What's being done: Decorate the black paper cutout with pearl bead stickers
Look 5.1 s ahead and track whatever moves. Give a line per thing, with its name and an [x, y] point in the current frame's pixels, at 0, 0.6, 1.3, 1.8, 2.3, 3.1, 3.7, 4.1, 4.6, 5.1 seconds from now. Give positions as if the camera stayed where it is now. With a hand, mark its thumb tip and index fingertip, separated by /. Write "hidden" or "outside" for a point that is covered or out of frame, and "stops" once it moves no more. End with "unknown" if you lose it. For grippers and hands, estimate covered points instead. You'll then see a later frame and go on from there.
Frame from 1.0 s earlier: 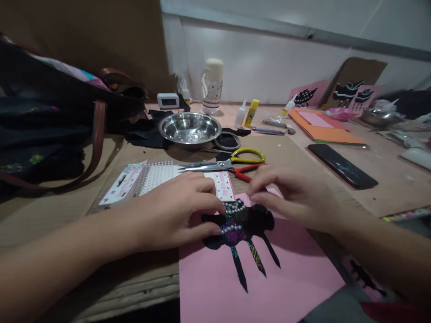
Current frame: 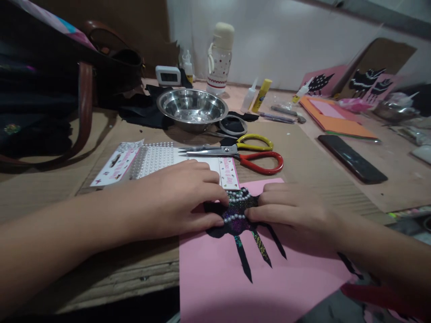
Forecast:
left hand: [219, 216]/[221, 212] [219, 217]/[223, 212] [213, 181]/[215, 186] [194, 147]/[196, 147] [193, 148]/[194, 152] [213, 145]/[215, 150] [223, 185]/[223, 185] [223, 216]/[228, 215] stops
right hand: [260, 218]/[249, 223] [261, 225]/[251, 224] [261, 186]/[245, 190] [216, 148]/[209, 148] [218, 152]/[210, 151] [216, 148]/[212, 148] [237, 130]/[233, 132] [252, 173]/[246, 178] [262, 213]/[256, 217] [261, 214]/[250, 220]

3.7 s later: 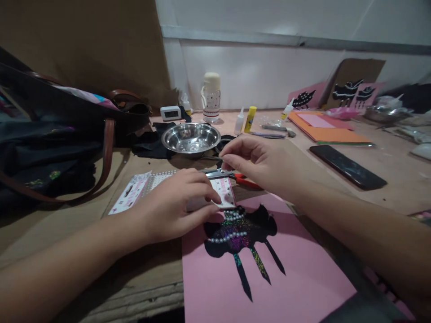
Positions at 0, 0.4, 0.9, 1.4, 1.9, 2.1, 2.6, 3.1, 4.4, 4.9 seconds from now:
left hand: [217, 205]/[219, 205] [220, 235]/[226, 233] [220, 234]/[228, 234] [219, 234]/[225, 234] [217, 233]/[225, 234] [217, 234]/[225, 233] [217, 234]/[225, 234] [217, 234]/[226, 233] [216, 234]/[225, 234] [216, 231]/[223, 232]
right hand: [222, 159]/[220, 160] [238, 193]/[234, 197] [257, 229]/[253, 234] [256, 230]/[247, 237] [259, 230]/[249, 235] [262, 228]/[250, 235] [258, 246]/[252, 239] [259, 245]/[254, 240] [262, 246]/[251, 242] [269, 228]/[264, 235]

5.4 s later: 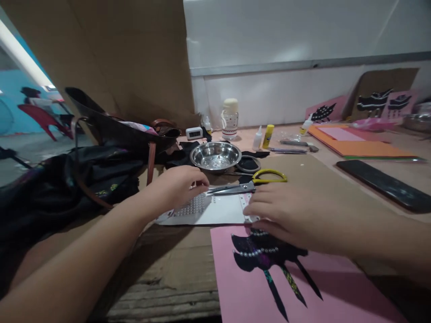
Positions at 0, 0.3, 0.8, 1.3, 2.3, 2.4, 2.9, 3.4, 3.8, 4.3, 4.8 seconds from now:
scissors with red and yellow handles: [249, 187] [249, 187] [249, 187] [263, 183] [254, 185] stops
pearl bead sticker sheet: [205, 209] [211, 212] [214, 211] [217, 208] [218, 213] [216, 215] stops
left hand: [207, 186]/[205, 189] [211, 201]/[212, 201] [211, 210]/[202, 200] [210, 210]/[202, 202] [215, 215]/[212, 213] stops
right hand: [254, 219]/[259, 226] [237, 199]/[236, 203] [239, 192]/[234, 186] [256, 169]/[252, 171] [241, 196]/[231, 199] [238, 206]/[232, 210] [240, 214]/[240, 224] [241, 214]/[243, 225] [243, 217]/[243, 227] [239, 215]/[241, 225] [239, 210]/[235, 219]

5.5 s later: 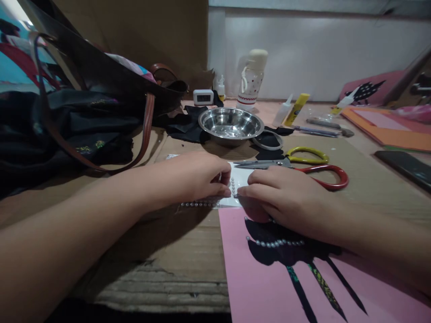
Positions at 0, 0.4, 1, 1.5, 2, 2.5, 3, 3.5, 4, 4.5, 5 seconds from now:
right hand: [256, 196]/[252, 206] [254, 198]/[253, 207] [252, 199]/[259, 210] [255, 197]/[256, 207] [253, 195]/[256, 206] [252, 198]/[253, 207] [256, 195]/[257, 207] [252, 194]/[251, 199] [250, 193]/[248, 197] [252, 192]/[253, 199] [252, 192]/[252, 199]

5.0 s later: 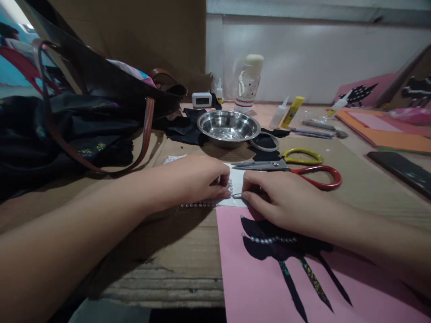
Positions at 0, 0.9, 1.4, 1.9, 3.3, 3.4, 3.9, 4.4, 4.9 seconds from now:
pearl bead sticker sheet: [224, 195] [224, 194] [223, 195] [224, 194] [223, 196] [223, 196] [217, 200] stops

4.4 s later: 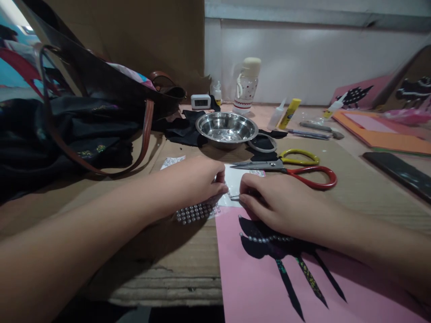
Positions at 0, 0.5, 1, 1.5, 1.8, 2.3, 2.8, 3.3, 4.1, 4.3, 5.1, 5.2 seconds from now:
pearl bead sticker sheet: [215, 201] [216, 200] [216, 201] [216, 200] [216, 201] [218, 200] [230, 193] [232, 185] [230, 192] [229, 194] [216, 188] [215, 188]
left hand: [224, 187]/[218, 186] [224, 186]/[219, 186] [224, 186]/[218, 186] [225, 187]/[219, 187] [224, 187]/[218, 188] [221, 184]/[222, 187] [219, 193]/[223, 197] [220, 193]/[221, 199] unknown

